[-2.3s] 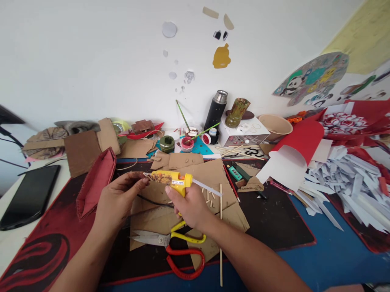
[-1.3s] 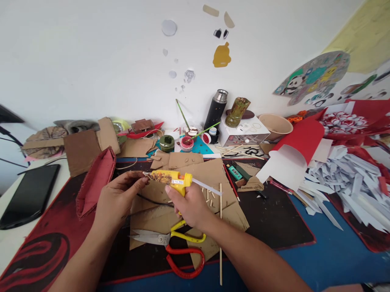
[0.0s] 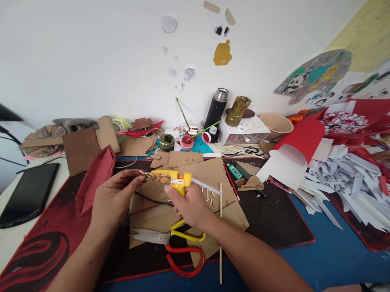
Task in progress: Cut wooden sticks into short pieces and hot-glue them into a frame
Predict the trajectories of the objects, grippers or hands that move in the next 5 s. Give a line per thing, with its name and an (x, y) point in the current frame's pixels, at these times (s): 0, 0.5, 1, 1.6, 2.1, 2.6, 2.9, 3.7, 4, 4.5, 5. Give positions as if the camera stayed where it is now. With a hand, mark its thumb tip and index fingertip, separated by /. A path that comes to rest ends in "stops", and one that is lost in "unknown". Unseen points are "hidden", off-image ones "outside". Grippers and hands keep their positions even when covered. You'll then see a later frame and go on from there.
left hand: (147, 176)/(143, 174) (146, 174)/(142, 173) (145, 175)/(140, 173) (142, 175)/(139, 173) (142, 174)/(139, 173) (141, 173)/(137, 172) (140, 174)/(137, 173) (140, 174)/(137, 173) (139, 173)/(136, 173) (145, 174)/(140, 173) (147, 175)/(141, 173)

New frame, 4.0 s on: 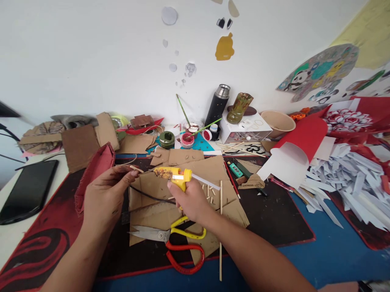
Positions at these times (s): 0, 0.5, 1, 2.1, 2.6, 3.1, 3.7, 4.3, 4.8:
yellow hot glue gun: (174, 176) (176, 176) (174, 179) (105, 218) (88, 273) (86, 239) stops
short wooden stick piece: (136, 169) (141, 170) (142, 171) hidden hidden (102, 170) (140, 174) (158, 181) (163, 183)
short wooden stick piece: hidden hidden hidden (201, 197) (201, 197) (202, 195) (202, 192) (182, 190) (170, 186)
left hand: (139, 170)/(135, 170) (145, 172)/(140, 171) (147, 173)/(140, 171) unknown
right hand: (166, 184)/(175, 195) (165, 186)/(175, 197) (165, 186)/(173, 197) (89, 221)/(108, 235) (63, 275)/(96, 252) (178, 189)/(184, 189) (199, 189)/(203, 188) (181, 185)/(184, 186) (166, 183)/(170, 184)

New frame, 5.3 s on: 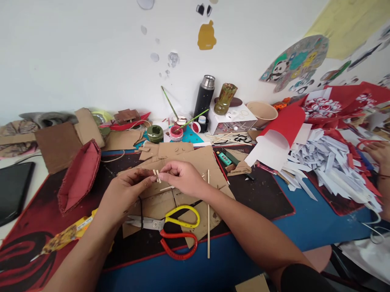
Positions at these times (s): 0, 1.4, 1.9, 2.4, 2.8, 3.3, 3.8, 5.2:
left hand: (160, 177)/(157, 176) (162, 179)/(159, 179) (163, 178)/(159, 180) (159, 178)/(156, 178) (162, 182)/(156, 180) (161, 180)/(158, 184) (165, 185)/(159, 184) (165, 179)/(161, 180)
right hand: (155, 177)/(159, 178) (157, 177)/(161, 179) (158, 176)/(162, 179) (156, 183)/(157, 168) (156, 190)/(153, 169) (156, 191)/(154, 173) (157, 190)/(154, 172) (158, 185)/(157, 170)

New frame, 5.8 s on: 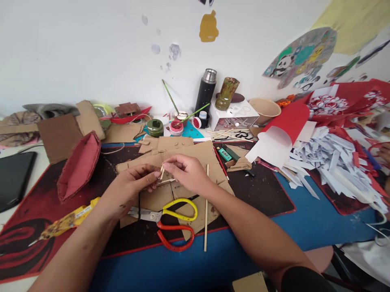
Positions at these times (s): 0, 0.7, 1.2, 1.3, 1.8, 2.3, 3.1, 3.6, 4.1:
left hand: (167, 175)/(161, 178) (167, 175)/(164, 173) (165, 173)/(163, 177) (166, 173)/(164, 177) (165, 169)/(164, 180) (166, 173)/(163, 179) (168, 173)/(164, 181) (167, 171)/(165, 179) (166, 181)/(161, 155)

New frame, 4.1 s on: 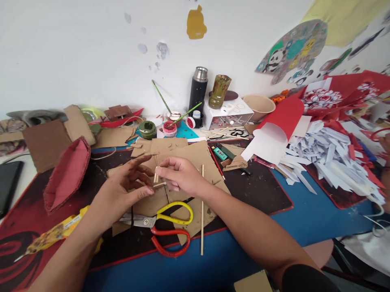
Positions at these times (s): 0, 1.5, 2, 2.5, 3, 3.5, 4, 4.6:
left hand: (157, 185)/(154, 158) (157, 185)/(155, 162) (155, 185)/(156, 173) (155, 184)/(155, 170) (153, 183)/(152, 163) stops
right hand: (149, 173)/(161, 171) (143, 179)/(157, 177) (142, 182)/(155, 179) (147, 179)/(154, 180) (142, 178)/(157, 178) (143, 181)/(157, 179) (143, 177)/(157, 176) (144, 178)/(158, 178)

